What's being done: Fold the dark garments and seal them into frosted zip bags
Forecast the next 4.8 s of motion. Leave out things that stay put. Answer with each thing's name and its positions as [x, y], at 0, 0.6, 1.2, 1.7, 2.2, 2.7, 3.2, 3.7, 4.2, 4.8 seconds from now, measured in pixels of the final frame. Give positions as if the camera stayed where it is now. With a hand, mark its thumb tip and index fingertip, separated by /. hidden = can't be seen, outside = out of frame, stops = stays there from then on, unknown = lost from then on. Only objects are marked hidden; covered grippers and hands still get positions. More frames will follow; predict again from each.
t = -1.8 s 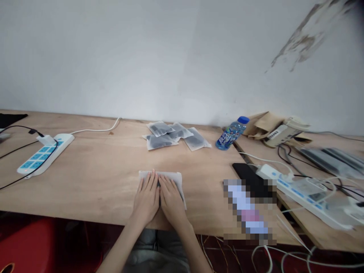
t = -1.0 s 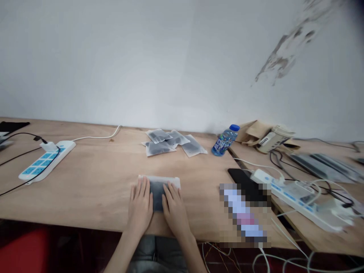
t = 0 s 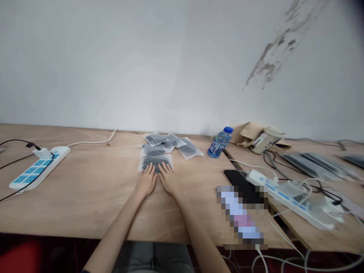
frosted zip bag: [173, 141] [173, 141] [173, 141] [173, 141] [175, 141] [188, 141] [166, 208] [157, 213] [154, 229] [162, 214]
left hand: [156, 174]/[155, 166] [155, 166]/[156, 164] [158, 170]/[158, 174] [158, 170]/[158, 175] [158, 169]/[157, 175] [159, 169]/[157, 175] [143, 190]/[142, 188] [135, 197]/[136, 197] [163, 193]/[166, 194] [149, 194]/[152, 197]
right hand: [160, 173]/[159, 165] [163, 166]/[160, 158] [163, 166]/[162, 170] [172, 160]/[169, 164] [173, 144]/[175, 144] [191, 145]/[188, 148] [190, 206]/[185, 207] [178, 189]/[174, 190] [166, 194]/[161, 197] [183, 186]/[180, 193]

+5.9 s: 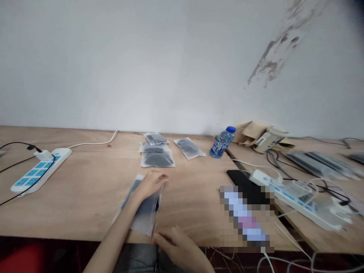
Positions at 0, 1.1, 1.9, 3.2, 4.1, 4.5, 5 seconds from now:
frosted zip bag: [141, 208] [137, 202] [98, 197] stops
navy garment: [147, 206] [158, 202] [171, 201] [165, 214] [156, 208] [156, 209] [164, 221]
left hand: [167, 179]/[168, 177] [120, 187]/[121, 191] [126, 191]/[128, 191] [150, 221]/[144, 222] [119, 215]/[121, 199] [115, 235]/[123, 220] [112, 213]/[113, 211]
right hand: [156, 234]/[155, 251] [166, 199]/[173, 206] [189, 195]/[183, 189] [175, 210]/[179, 194] [202, 220]/[194, 204] [199, 215]/[193, 209] [215, 218]/[212, 209]

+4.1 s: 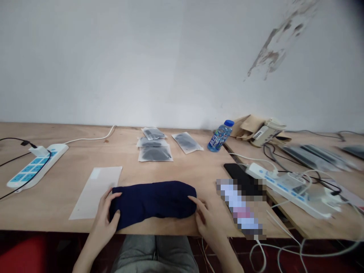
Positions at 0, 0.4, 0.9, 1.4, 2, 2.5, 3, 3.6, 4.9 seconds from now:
frosted zip bag: [155, 154] [155, 154] [155, 154] [155, 154] [155, 154] [155, 154] [158, 162] [163, 178] [172, 203]
navy garment: [154, 201] [153, 202] [160, 213] [160, 199] stops
left hand: [117, 208]/[119, 193] [113, 226]/[121, 212] [109, 206]/[110, 205] [131, 159]/[130, 163] [154, 193]/[142, 175] [154, 191]/[142, 174] [153, 190]/[142, 174] [130, 179]/[136, 174] [154, 190]/[158, 188]
right hand: [199, 211]/[191, 196] [195, 207]/[190, 201] [211, 209]/[208, 201] [195, 164]/[194, 164] [178, 185]/[180, 173] [181, 168]/[179, 166] unknown

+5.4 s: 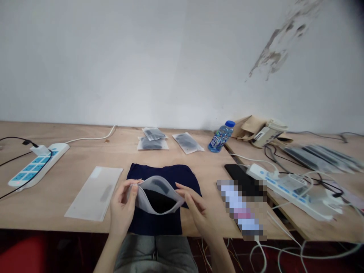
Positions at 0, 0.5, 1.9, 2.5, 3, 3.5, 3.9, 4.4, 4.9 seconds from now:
frosted zip bag: [159, 196] [152, 200] hidden [92, 192] stops
black garment: [160, 201] [156, 201] [166, 205] [168, 209] [176, 208] [167, 213] [168, 207] [164, 196] [161, 196]
right hand: [187, 191]/[178, 186] [162, 206]/[160, 201] [179, 192]/[177, 189] [186, 195]/[184, 193] [195, 200]/[196, 195] [165, 230]/[169, 200] [185, 204]/[179, 196] [172, 181]/[170, 179] [188, 195]/[188, 194]

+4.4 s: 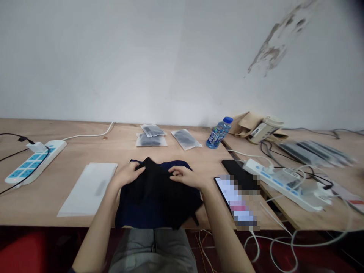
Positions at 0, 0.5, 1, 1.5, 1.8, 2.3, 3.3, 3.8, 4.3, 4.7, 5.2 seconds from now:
frosted zip bag: [186, 139] [186, 139] [186, 139] [186, 139] [186, 139] [186, 139] [186, 139] [185, 139] [175, 164] [161, 194] [161, 195]
black garment: [163, 191] [160, 189] [157, 189] [159, 192] [160, 191] [172, 207] [161, 197] [164, 218] stops
left hand: [145, 166]/[143, 170] [139, 196]/[137, 197] [111, 183]/[111, 185] [135, 177]/[136, 172] [135, 176]/[135, 179] [109, 169]/[107, 167] [149, 186]/[140, 171] [148, 186]/[141, 171] [137, 180]/[136, 172] [143, 173]/[147, 174] [180, 174]/[180, 178]
right hand: [171, 176]/[169, 175] [187, 190]/[187, 189] [197, 179]/[195, 179] [194, 180]/[192, 178] [199, 181]/[196, 180] [233, 179]/[231, 179] [181, 175]/[179, 168] [180, 143]/[182, 140] unknown

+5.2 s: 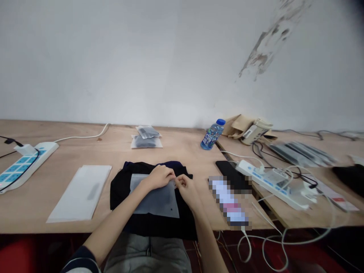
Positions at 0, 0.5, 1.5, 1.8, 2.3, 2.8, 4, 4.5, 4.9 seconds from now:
frosted zip bag: [155, 197] [155, 185] [138, 179] [138, 176] [107, 192] [86, 191] [82, 191] stops
navy garment: hidden hidden [145, 179] [159, 177] [159, 185] [161, 191] [183, 191] [181, 190] [167, 186]
left hand: [175, 175]/[175, 179] [127, 172]/[130, 175] [114, 177]/[111, 167] [120, 178]/[123, 173] [96, 180]/[95, 186] [74, 179]/[66, 175] [169, 192]/[171, 183] [173, 185]/[163, 173] [152, 177]/[148, 170]
right hand: [175, 177]/[177, 183] [186, 177]/[185, 180] [153, 177]/[151, 178] [155, 174]/[155, 178] [165, 182]/[166, 189] [170, 203]/[167, 189] unknown

